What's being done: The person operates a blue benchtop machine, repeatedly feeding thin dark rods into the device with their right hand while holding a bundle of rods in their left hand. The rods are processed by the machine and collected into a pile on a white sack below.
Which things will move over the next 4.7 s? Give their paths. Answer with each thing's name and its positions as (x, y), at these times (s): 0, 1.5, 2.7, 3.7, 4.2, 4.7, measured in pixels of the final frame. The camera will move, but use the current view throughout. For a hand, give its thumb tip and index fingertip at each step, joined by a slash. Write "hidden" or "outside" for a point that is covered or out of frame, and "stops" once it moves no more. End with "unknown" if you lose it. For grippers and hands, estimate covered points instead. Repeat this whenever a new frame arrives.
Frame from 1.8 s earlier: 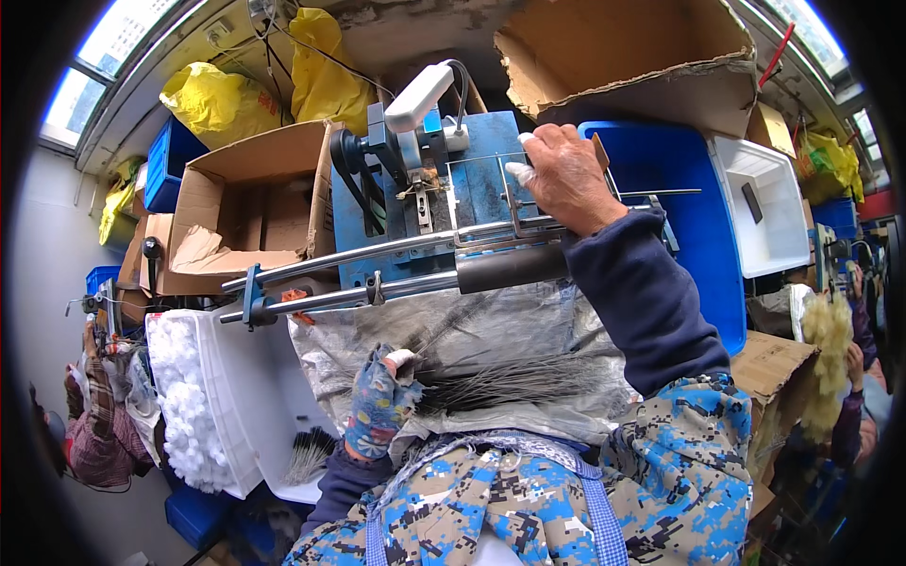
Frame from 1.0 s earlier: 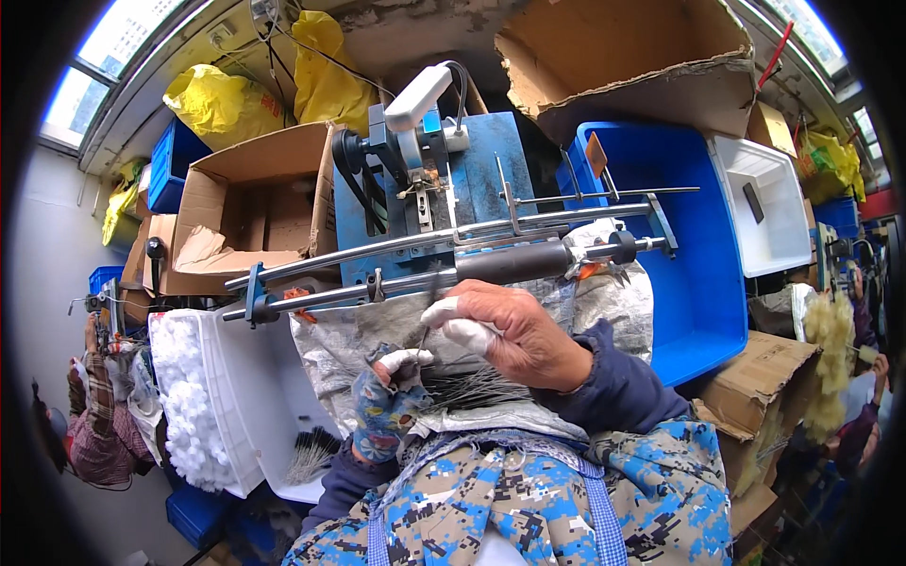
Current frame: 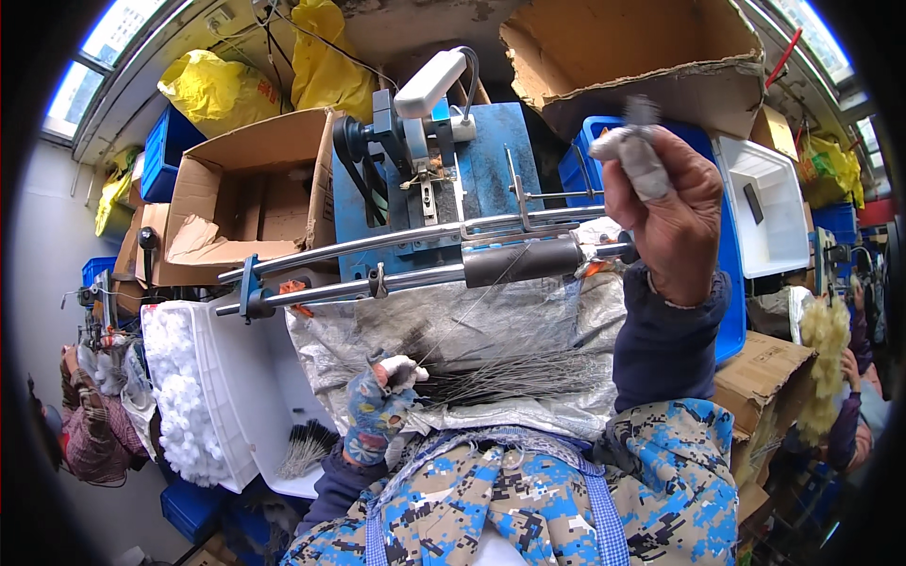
sliding carriage with black grip: (520, 262) (520, 262) (518, 263) (512, 264) (497, 267) (497, 267)
thin bristle-tipped wire rod: (545, 241) (528, 151) (523, 144) (519, 147) (546, 197) hidden
left hand: (408, 386)/(409, 364) (424, 383)/(424, 362) (429, 393)/(428, 370) (412, 387)/(407, 374) (370, 387)/(363, 375) (418, 382)/(411, 359)
right hand: (626, 156)/(596, 154) (491, 162)/(486, 158) (499, 198)/(515, 156) (505, 200)/(515, 163) (577, 208)/(564, 208) (553, 220)/(505, 214)

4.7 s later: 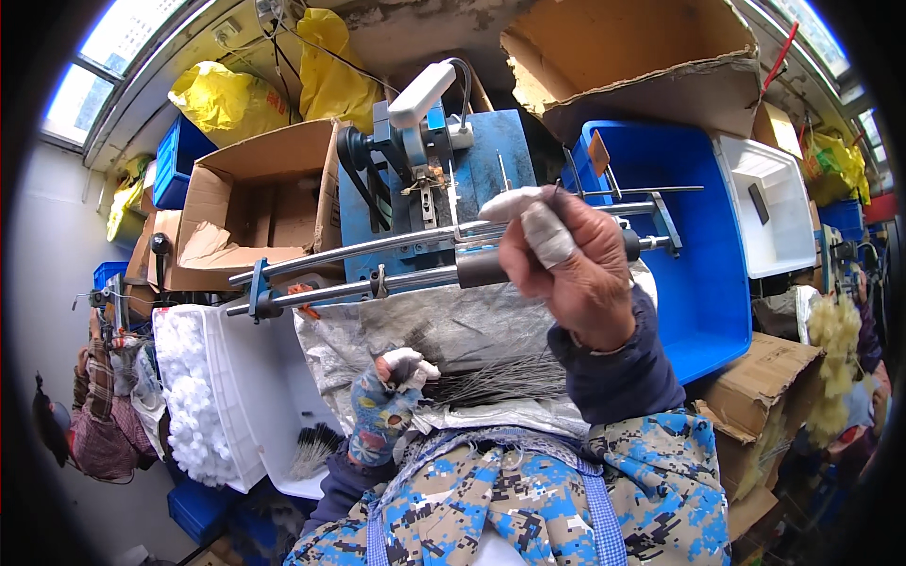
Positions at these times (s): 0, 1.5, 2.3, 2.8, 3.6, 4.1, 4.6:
sliding carriage with black grip: (488, 267) (488, 267) (509, 263) (495, 266) (509, 264) stops
bundle of thin dark wire rods: (488, 381) (496, 376) (504, 378) (503, 377) (480, 382) (457, 388) (395, 369)
thin bristle-tipped wire rod: (503, 269) (529, 152) (519, 151) (505, 152) (513, 152) (544, 188) hidden
left hand: (421, 378)/(414, 355) (434, 365)/(437, 354) (448, 369)/(451, 358) (450, 376)/(452, 363) (369, 363)/(369, 345) (308, 376)/(317, 364) (456, 406)/(448, 367)
right hand: (536, 215)/(493, 211) (478, 173)/(474, 166) (502, 196)/(518, 161) (483, 201)/(498, 160) (505, 197)/(516, 171) (570, 202)/(563, 203) (430, 389)/(415, 379)

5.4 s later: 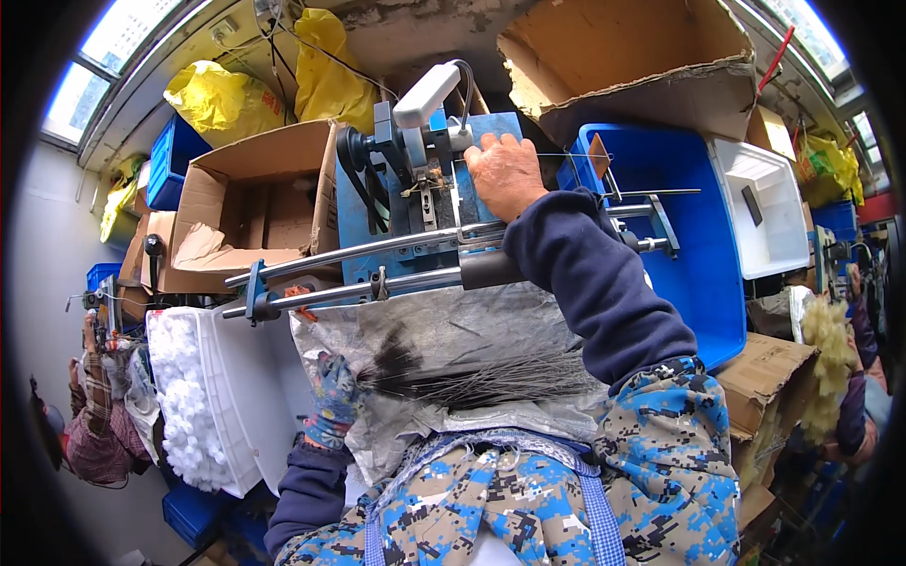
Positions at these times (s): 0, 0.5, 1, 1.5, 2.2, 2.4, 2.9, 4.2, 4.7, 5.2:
sliding carriage with black grip: (495, 269) (495, 269) (495, 269) (507, 266) (520, 260) stops
bundle of thin dark wire rods: (474, 383) (486, 385) (486, 385) (488, 383) (487, 384) (491, 382) (474, 394) (493, 383) stops
thin bristle-tipped wire rod: hidden hidden hidden hidden hidden hidden (447, 344) (530, 155) (522, 156) (545, 170)
left hand: (355, 380)/(355, 366) (376, 358)/(373, 336) (371, 368)/(363, 341) (396, 372)/(388, 359) (387, 379)/(382, 365) (392, 372)/(390, 359) (433, 388)/(437, 367) (411, 368)/(421, 364) (414, 373)/(423, 367) (420, 374)/(430, 368)
right hand: (483, 167)/(478, 163) (481, 167)/(475, 164) (477, 168)/(475, 159) (480, 206)/(500, 161) (518, 172)/(519, 153) (539, 167)/(533, 158) (461, 345)/(444, 343) (484, 168)/(477, 163) (498, 180)/(503, 152) (521, 150)/(532, 130)

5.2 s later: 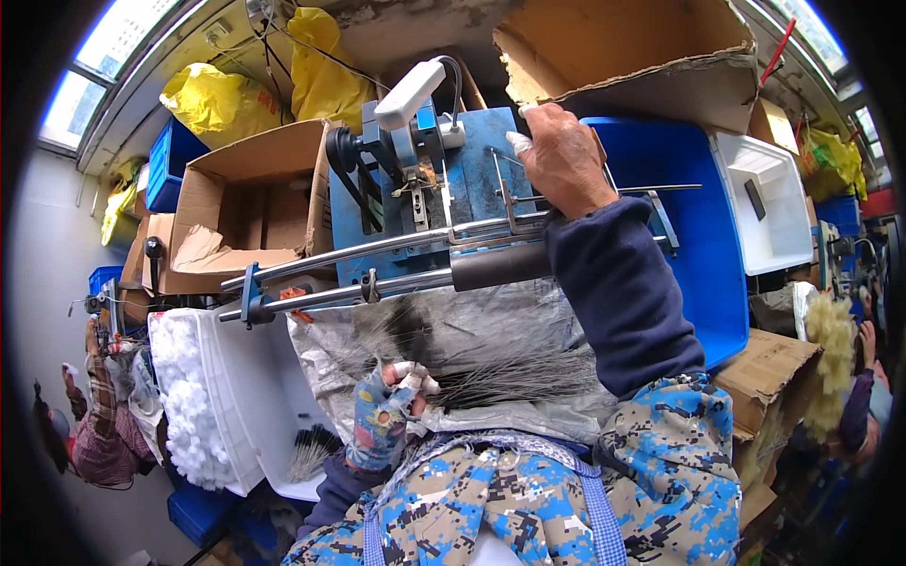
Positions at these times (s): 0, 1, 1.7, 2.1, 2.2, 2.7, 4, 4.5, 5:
sliding carriage with black grip: (507, 265) (507, 265) (507, 265) (507, 265) (507, 265) (507, 265) (486, 270) (470, 273) (500, 266)
bundle of thin dark wire rods: (493, 385) (496, 379) (417, 365) (410, 366) (466, 383) (481, 383) (487, 382) (482, 385) (475, 385)
thin bristle-tipped wire rod: (538, 167) (551, 124) (514, 448) hidden hidden hidden hidden hidden hidden
thin bristle-tipped wire rod: hidden hidden hidden (419, 371) (455, 294) (527, 161) (502, 151) (489, 154) (520, 168)
left hand: (414, 376)/(424, 369) (406, 377)/(414, 370) (356, 340)/(361, 328) (373, 340)/(377, 328) (352, 340)/(359, 328) (379, 351)/(386, 340) (404, 363)/(409, 351) (382, 367)/(389, 357) (341, 365)/(346, 353)
right hand: (513, 147)/(525, 126) (566, 138)/(563, 128) (451, 410)/(433, 399) (444, 385)/(434, 372) (454, 305)/(449, 299) (475, 174)/(476, 166) (475, 210)/(489, 167) (463, 217)/(476, 168) (545, 184)/(541, 185)

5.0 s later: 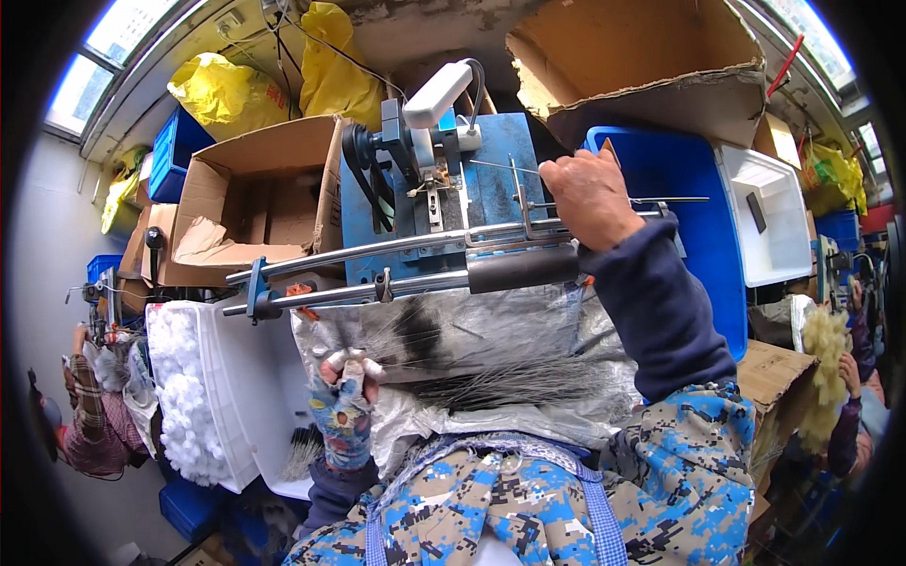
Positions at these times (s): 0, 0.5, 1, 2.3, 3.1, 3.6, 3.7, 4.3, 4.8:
sliding carriage with black grip: (524, 269) (524, 269) (524, 269) (524, 269) (524, 269) (496, 273) (472, 278) (523, 270) (523, 269)
thin bristle-tipped wire rod: hidden (471, 342) (549, 156) (548, 158) (540, 155) (513, 155) (495, 158) (532, 155) hidden
left hand: (350, 362)/(356, 351) (446, 389)/(443, 367) (390, 353)/(378, 328) (412, 373)/(409, 351) (419, 377)/(418, 354) (427, 377)/(429, 359) (422, 377)/(424, 361) (419, 380)/(418, 360) (394, 362)/(388, 347)
right hand: (564, 190)/(560, 191) (499, 333)/(475, 325) (497, 167)/(494, 162) (497, 167)/(490, 162) (502, 172)/(504, 152) (478, 208)/(499, 164) (455, 211)/(476, 163) (536, 177)/(541, 154) (522, 335)/(506, 313)

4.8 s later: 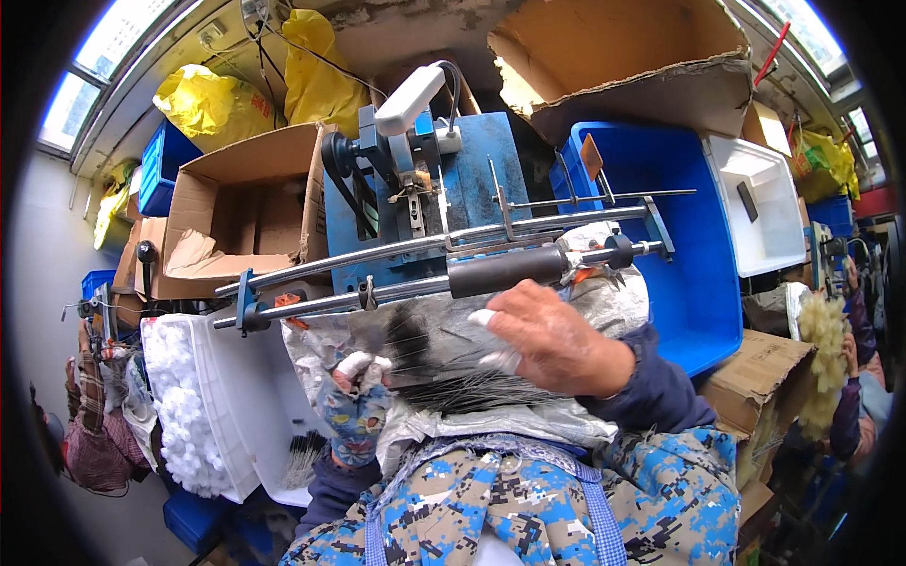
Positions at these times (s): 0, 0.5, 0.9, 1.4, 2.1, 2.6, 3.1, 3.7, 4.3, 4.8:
sliding carriage with black grip: (505, 270) (505, 270) (505, 270) (505, 270) (496, 272) (416, 286) (501, 271) stops
thin bristle-tipped wire rod: hidden (510, 178) (520, 167) (522, 167) (506, 155) (452, 164) (506, 156) hidden hidden hidden
thin bristle-tipped wire rod: hidden hidden hidden hidden hidden hidden hidden hidden (406, 356) (541, 170)
left hand: (378, 370)/(372, 357) (375, 368)/(351, 333) (376, 369)/(361, 343) (386, 371)/(378, 350) (404, 373)/(401, 351) (401, 377)/(397, 363) (403, 375)/(399, 362) (396, 383)/(384, 367) (410, 381)/(396, 367) (407, 379)/(401, 370)
right hand: (502, 337)/(484, 317) (478, 180)/(465, 170) (472, 178)/(468, 170) (468, 179)/(464, 174) (486, 215)/(498, 171) (412, 225)/(430, 184) (506, 173)/(514, 144) (537, 336)/(526, 328) (422, 342)/(395, 334) (477, 171)/(469, 165)

